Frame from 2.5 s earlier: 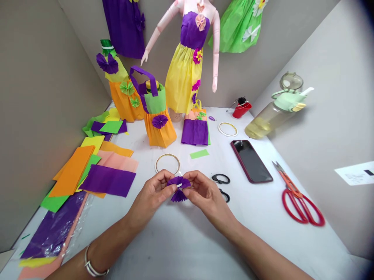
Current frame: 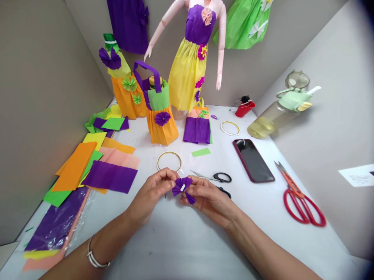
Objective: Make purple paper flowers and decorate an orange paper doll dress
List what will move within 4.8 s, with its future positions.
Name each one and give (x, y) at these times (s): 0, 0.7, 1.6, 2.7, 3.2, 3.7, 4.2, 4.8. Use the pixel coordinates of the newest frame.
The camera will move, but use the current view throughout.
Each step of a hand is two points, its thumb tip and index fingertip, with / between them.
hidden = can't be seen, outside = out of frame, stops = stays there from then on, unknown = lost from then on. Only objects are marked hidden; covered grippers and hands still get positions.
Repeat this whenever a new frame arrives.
purple pleated paper flower: (183, 189) (185, 187) (179, 185) (181, 199) (179, 192) (175, 200) stops
left hand: (177, 182)/(175, 185) (183, 186)/(184, 183) (175, 176)/(173, 178) (179, 187)/(177, 191) (174, 185)/(171, 188) (170, 191)/(166, 196) (164, 176)/(166, 176) (164, 172)/(168, 173)
right hand: (187, 190)/(185, 188) (188, 188)/(185, 186) (191, 177)/(187, 186) (185, 190)/(186, 189) (187, 190)/(186, 188) (189, 190)/(188, 193) (201, 176)/(201, 181) (213, 177)/(210, 177)

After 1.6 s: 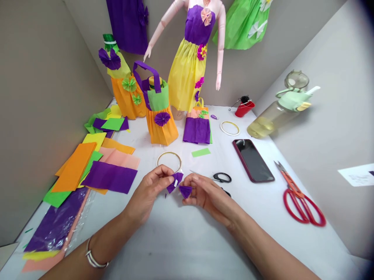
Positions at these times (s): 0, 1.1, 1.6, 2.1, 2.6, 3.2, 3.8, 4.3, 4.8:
purple pleated paper flower: (179, 185) (181, 199) (179, 192) (175, 200) stops
thin white tape roll: (169, 163) (169, 163) (169, 163) (169, 163) (169, 163) (169, 162) (170, 159) (164, 152) (145, 144)
black-handled scissors: (214, 180) (214, 180) (214, 180) (214, 180) (214, 180) (209, 180) (206, 181) (204, 186) (204, 186)
left hand: (175, 176)/(173, 178) (179, 187)/(177, 191) (174, 185)/(172, 188) (170, 191)/(166, 196) (164, 176)/(166, 176) (164, 172)/(168, 173) (166, 166)/(166, 166) (162, 162)/(163, 162) (147, 153)/(151, 154)
right hand: (191, 177)/(187, 186) (185, 190)/(186, 189) (187, 190)/(186, 188) (189, 190)/(188, 193) (201, 176)/(201, 181) (213, 177)/(210, 177) (209, 181)/(204, 178) (180, 162)/(180, 166) (184, 165)/(179, 169)

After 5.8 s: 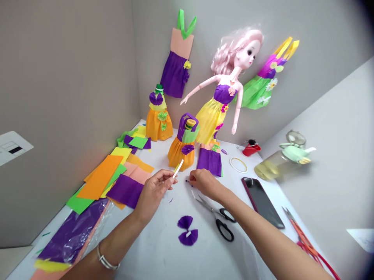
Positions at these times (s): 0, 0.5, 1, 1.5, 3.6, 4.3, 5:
thin white tape roll: (177, 170) (177, 171) (178, 172) (178, 171) (191, 186) (191, 185) (195, 189)
left hand: (175, 177)/(176, 178) (175, 177)/(176, 178) (176, 179)/(177, 180) (176, 179)/(177, 179) (189, 193)/(187, 192) (188, 190)/(181, 191) (192, 195)/(184, 196)
right hand: (194, 182)/(192, 184) (197, 184)/(196, 189) (197, 192)/(196, 196) (199, 190)/(193, 190) outside (228, 221)/(211, 209) (236, 217)/(201, 224)

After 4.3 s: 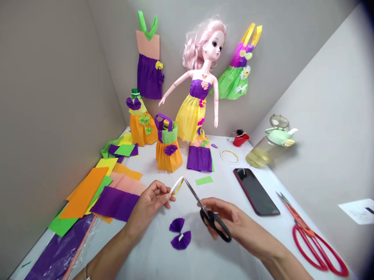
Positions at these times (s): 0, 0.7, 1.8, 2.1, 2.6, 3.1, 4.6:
black-handled scissors: (206, 213) (200, 215) (199, 214) (196, 216) (192, 219) (193, 219) (201, 222)
left hand: (173, 192)/(166, 194) (176, 197)/(169, 199) (177, 200)/(175, 202) (178, 198)/(176, 204) (178, 199)/(176, 204) (176, 199)/(174, 203) (174, 196)/(172, 199)
right hand: (212, 218)/(198, 208) (217, 213)/(188, 225) (213, 212)/(187, 226) (205, 216)/(183, 225) (193, 228)/(183, 225) (195, 228)/(182, 224) (215, 230)/(188, 232)

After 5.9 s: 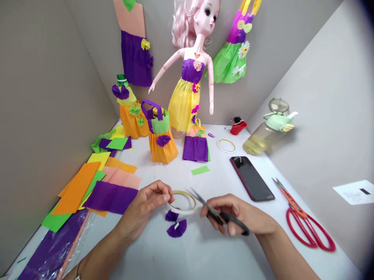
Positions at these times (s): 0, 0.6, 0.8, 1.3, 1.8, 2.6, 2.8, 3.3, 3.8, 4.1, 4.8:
thin white tape roll: (182, 201) (183, 200) (184, 201) (193, 201) (195, 200) (186, 176) (188, 177) (193, 179) (190, 180) (183, 175) (199, 183)
black-handled scissors: (216, 214) (201, 200) (202, 200) (216, 197) (213, 205) (209, 214) (201, 211) (203, 203) (209, 217) (220, 192) (203, 189)
left hand: (171, 195)/(167, 198) (172, 193)/(169, 194) (175, 197)/(173, 197) (181, 195)/(178, 196) (187, 193)/(184, 193) (171, 173)/(171, 174) (173, 175)/(173, 175) (180, 183)/(178, 184) (177, 180)/(175, 183) (171, 177)/(170, 179) (182, 197)/(181, 200)
right hand: (229, 233)/(200, 214) (190, 209)/(187, 190) (191, 206)/(189, 191) (198, 200)/(198, 185) (205, 200)/(198, 190) (216, 219)/(187, 213) (205, 213)/(180, 221) (206, 200)/(183, 209) (221, 251)/(184, 219) (215, 202)/(210, 186) (201, 192)/(197, 195)

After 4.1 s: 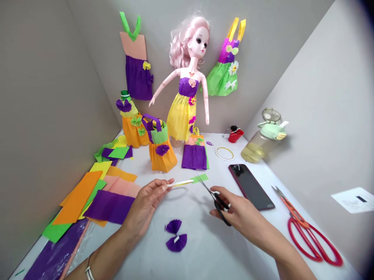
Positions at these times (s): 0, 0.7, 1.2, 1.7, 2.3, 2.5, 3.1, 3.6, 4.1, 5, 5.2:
purple pleated paper flower: (175, 235) (175, 235) (175, 235) (175, 235) (175, 235) (174, 236) (178, 205) (177, 207) stops
thin white tape roll: (180, 184) (196, 191) (199, 185) stops
black-handled scissors: (216, 200) (198, 197) stops
short strip of white tape: hidden (184, 207) (175, 209) (171, 210) (171, 206) (171, 207) (178, 208) (177, 205) stops
left hand: (169, 185)/(168, 187) (179, 205)/(178, 208) (171, 207)/(167, 210) (169, 207)/(166, 209) (168, 203)/(166, 206) (168, 204)/(167, 207) (172, 205)/(172, 209) (173, 203)/(171, 206) (172, 200)/(170, 205) (172, 202)/(169, 207) (173, 203)/(170, 208)
right hand: (213, 211)/(207, 194) (198, 201)/(195, 204) (189, 218)/(184, 220) (185, 220)/(182, 226) (184, 221)/(184, 226) (183, 223)/(182, 227) (182, 202)/(184, 206) (185, 202)/(186, 205) (183, 200)/(185, 205) (179, 202)/(182, 201) (177, 203)/(180, 200)

